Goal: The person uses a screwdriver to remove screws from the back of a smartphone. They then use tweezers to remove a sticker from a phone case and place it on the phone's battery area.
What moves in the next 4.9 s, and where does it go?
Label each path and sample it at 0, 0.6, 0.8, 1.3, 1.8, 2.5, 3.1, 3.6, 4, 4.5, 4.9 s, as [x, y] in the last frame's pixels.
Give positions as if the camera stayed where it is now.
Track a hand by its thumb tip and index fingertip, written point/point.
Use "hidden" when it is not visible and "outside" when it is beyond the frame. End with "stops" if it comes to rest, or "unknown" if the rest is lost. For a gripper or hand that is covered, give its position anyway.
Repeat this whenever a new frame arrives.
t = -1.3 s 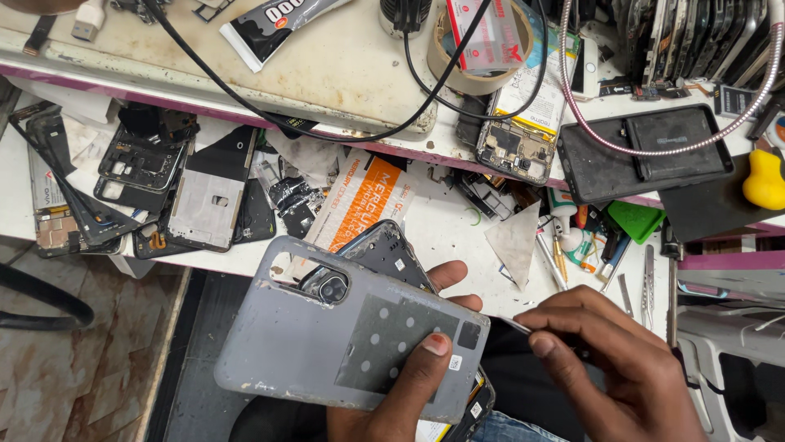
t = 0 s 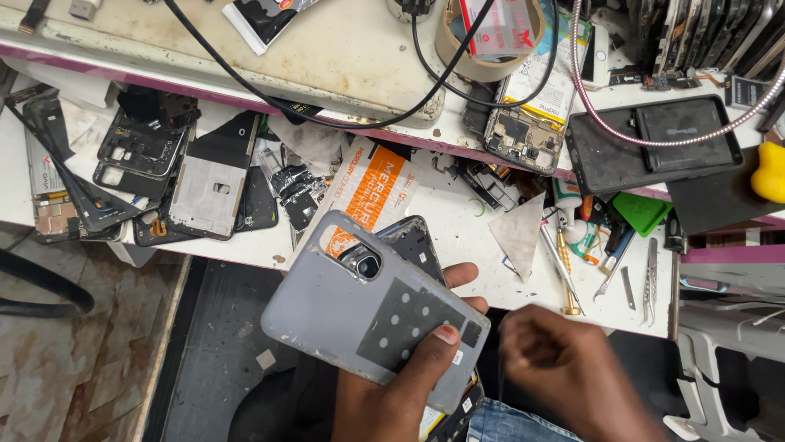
metal tweezers: hidden hidden hidden hidden hidden hidden hidden [548, 365] [565, 355] [563, 348] [575, 350]
right hand: [507, 364]/[504, 335] [482, 380]/[481, 347] [481, 381]/[480, 344] [476, 382]/[481, 343] [474, 383]/[481, 347] [480, 387]/[480, 363] [482, 405]/[482, 394] [546, 379]/[551, 369] [531, 368]/[520, 354] [530, 360]/[521, 342] [535, 359]/[515, 337]

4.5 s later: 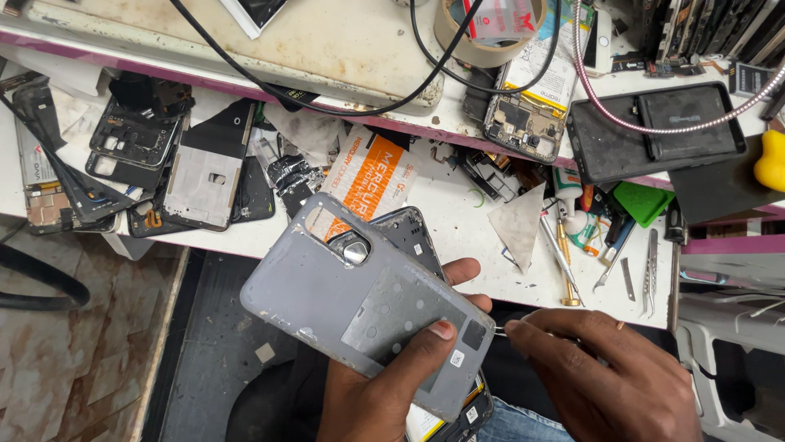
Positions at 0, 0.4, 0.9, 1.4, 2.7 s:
metal tweezers: [564, 340] [576, 342] [558, 342] [548, 342] [571, 333]
right hand: [531, 352]/[522, 334] [536, 352]/[516, 329] [531, 354]/[520, 327] [523, 351]/[520, 326] [547, 348]/[525, 329]

